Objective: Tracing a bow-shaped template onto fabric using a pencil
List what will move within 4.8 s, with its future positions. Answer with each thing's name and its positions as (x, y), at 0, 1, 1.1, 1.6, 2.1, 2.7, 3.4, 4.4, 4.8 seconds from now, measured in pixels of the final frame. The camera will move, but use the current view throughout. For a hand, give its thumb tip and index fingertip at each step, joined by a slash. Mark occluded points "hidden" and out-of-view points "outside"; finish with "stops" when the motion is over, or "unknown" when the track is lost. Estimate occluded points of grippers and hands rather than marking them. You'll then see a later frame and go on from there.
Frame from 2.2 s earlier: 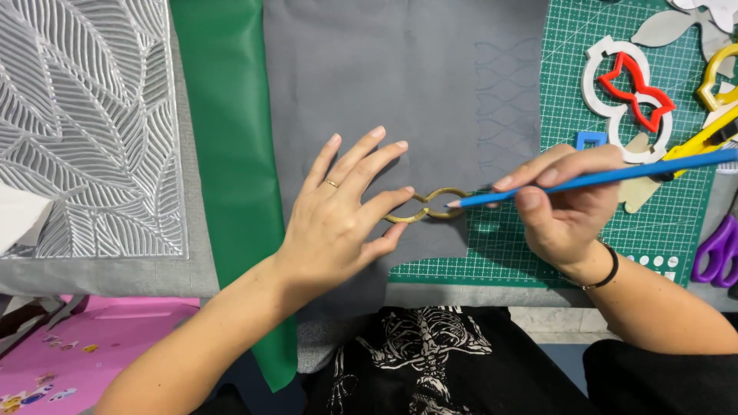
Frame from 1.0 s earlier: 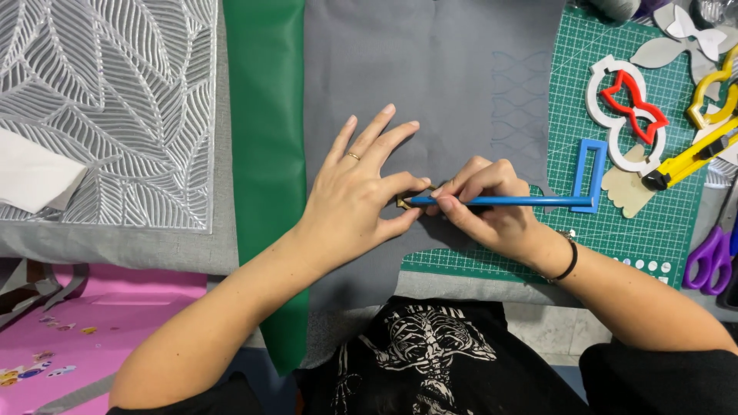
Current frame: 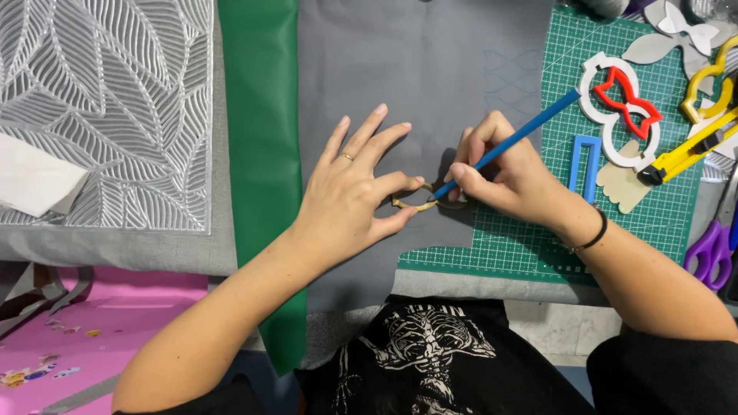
blue pencil: (504, 145) (494, 161) (487, 173) (534, 217) (529, 219) (483, 221) (517, 232) (540, 198) (542, 193)
right hand: (454, 169)/(476, 160) (438, 181)/(462, 170) (431, 188)/(453, 178) (473, 199)/(501, 218) (468, 198)/(493, 217) (426, 207)/(448, 219) (462, 203)/(482, 216) (489, 186)/(502, 184) (486, 189)/(504, 184)

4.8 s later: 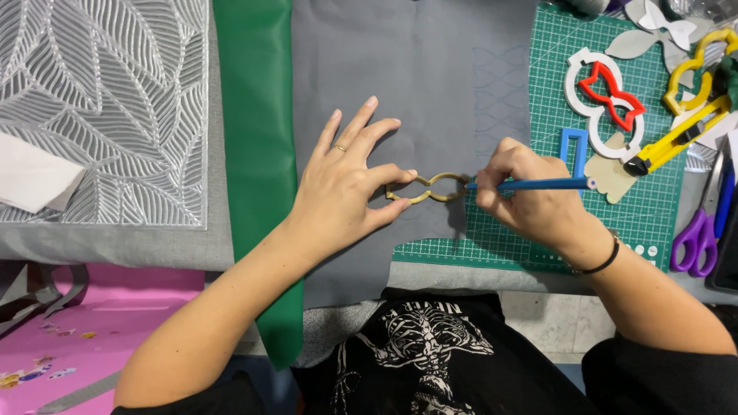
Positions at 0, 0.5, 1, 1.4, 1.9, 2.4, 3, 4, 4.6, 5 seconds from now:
blue pencil: (529, 184) (503, 184) (506, 173) (518, 153) (521, 189) (506, 187) (604, 168) (531, 167) (549, 161) (540, 165)
gold bow-shaped template: (428, 188) (428, 188) (429, 188) (428, 188) (428, 188) (428, 189) (412, 127) (439, 176) (450, 167) (444, 177)
left hand: (408, 201)/(407, 184) (409, 200)/(408, 183) (407, 201)/(408, 182) (407, 200)/(408, 182) (408, 201)/(407, 184) (407, 201)/(408, 184) (391, 151)/(386, 123) (415, 192)/(420, 162) (430, 183)/(426, 155) (422, 190)/(422, 166)
right hand: (476, 183)/(493, 177) (449, 178)/(465, 175) (452, 175)/(470, 170) (474, 168)/(487, 162) (472, 187)/(481, 198) (449, 185)/(459, 182) (592, 126)/(561, 112) (480, 179)/(482, 164) (495, 177)/(496, 144) (485, 181)/(486, 162)

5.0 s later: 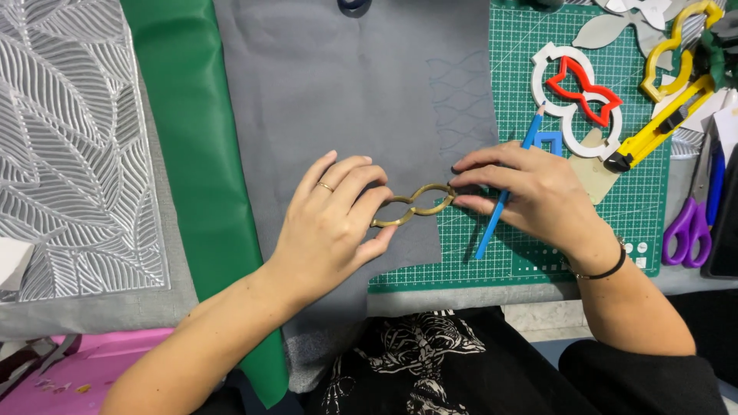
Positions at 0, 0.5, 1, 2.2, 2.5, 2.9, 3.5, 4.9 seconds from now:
blue pencil: (511, 182) (503, 184) (504, 182) (513, 162) (466, 185) (459, 201) (455, 184) (515, 146)
left hand: (389, 221)/(386, 199) (389, 211)/(382, 186) (387, 208)/(382, 183) (389, 210)/(383, 193) (384, 209)/(380, 196) stops
right hand: (456, 202)/(455, 183) (451, 192)/(446, 175) (450, 192)/(447, 173) (449, 195)/(468, 181) (399, 209)/(427, 192) (388, 205)/(412, 199) (390, 200)/(408, 192) (453, 169)/(472, 161)

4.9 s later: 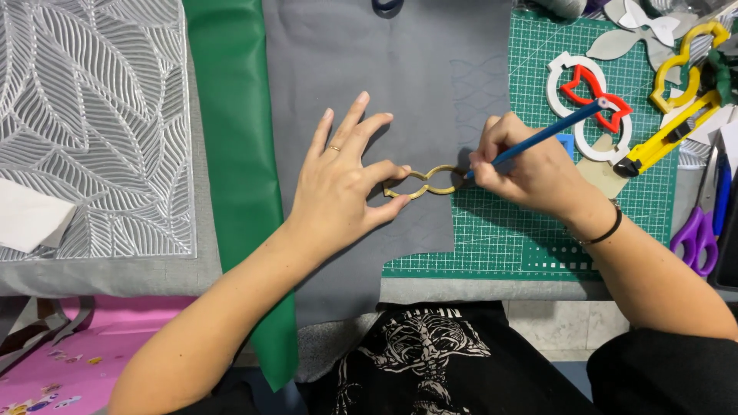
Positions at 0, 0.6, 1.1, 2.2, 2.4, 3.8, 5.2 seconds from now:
blue pencil: (534, 141) (507, 154) (476, 163) (545, 197) (534, 202) (506, 182) (494, 195)
right hand: (474, 161)/(492, 154) (449, 170)/(466, 165) (420, 177)/(435, 171) (476, 170)/(498, 197) (472, 174)/(491, 191) (438, 177)/(461, 186) (427, 177)/(436, 184)

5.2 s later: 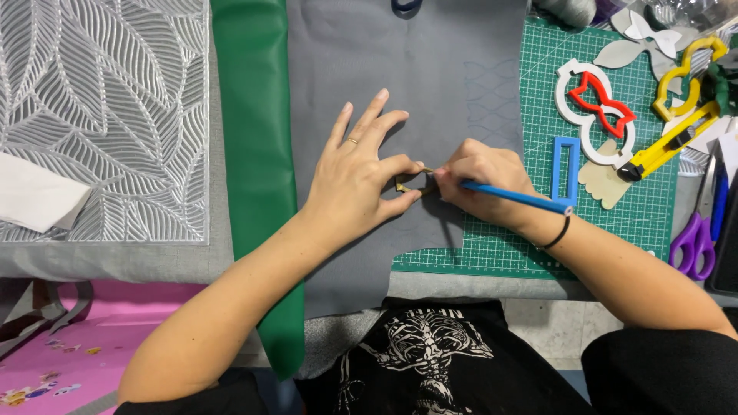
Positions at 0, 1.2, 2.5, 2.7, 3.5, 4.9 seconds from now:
blue pencil: (503, 194) (547, 166) (539, 154) (524, 147) (524, 153) (520, 155)
gold bow-shaped template: (436, 180) (439, 179) (431, 152) (432, 156) stops
left hand: (418, 191)/(415, 174) (422, 192)/(412, 180) (414, 166)/(413, 141) (412, 173)/(415, 145) (409, 174)/(417, 145) (415, 177)/(421, 140)
right hand: (438, 174)/(446, 182) (482, 161)/(499, 164) (495, 146)/(487, 120) (475, 163)/(470, 129) (476, 163)/(474, 142) (472, 160)/(474, 145)

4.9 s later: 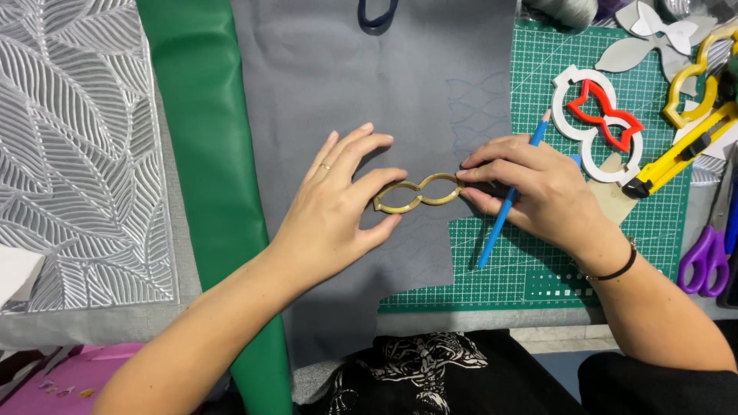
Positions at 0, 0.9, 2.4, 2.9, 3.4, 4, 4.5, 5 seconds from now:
blue pencil: (514, 189) (608, 185) (478, 173) (491, 137) (499, 133) (468, 183) (479, 194) (507, 219)
left hand: (399, 218)/(402, 180) (400, 210)/(398, 188) (398, 211)/(397, 192) (398, 209)/(398, 191) (399, 210)/(397, 192) (395, 210)/(392, 195) (398, 209)/(396, 192) (398, 211)/(398, 193)
right hand: (461, 194)/(463, 178) (625, 178)/(533, 169) (409, 194)/(430, 186) (427, 168)/(449, 161) (434, 162)/(456, 156) (398, 206)/(415, 194) (404, 196)/(423, 191) (435, 191)/(453, 207)

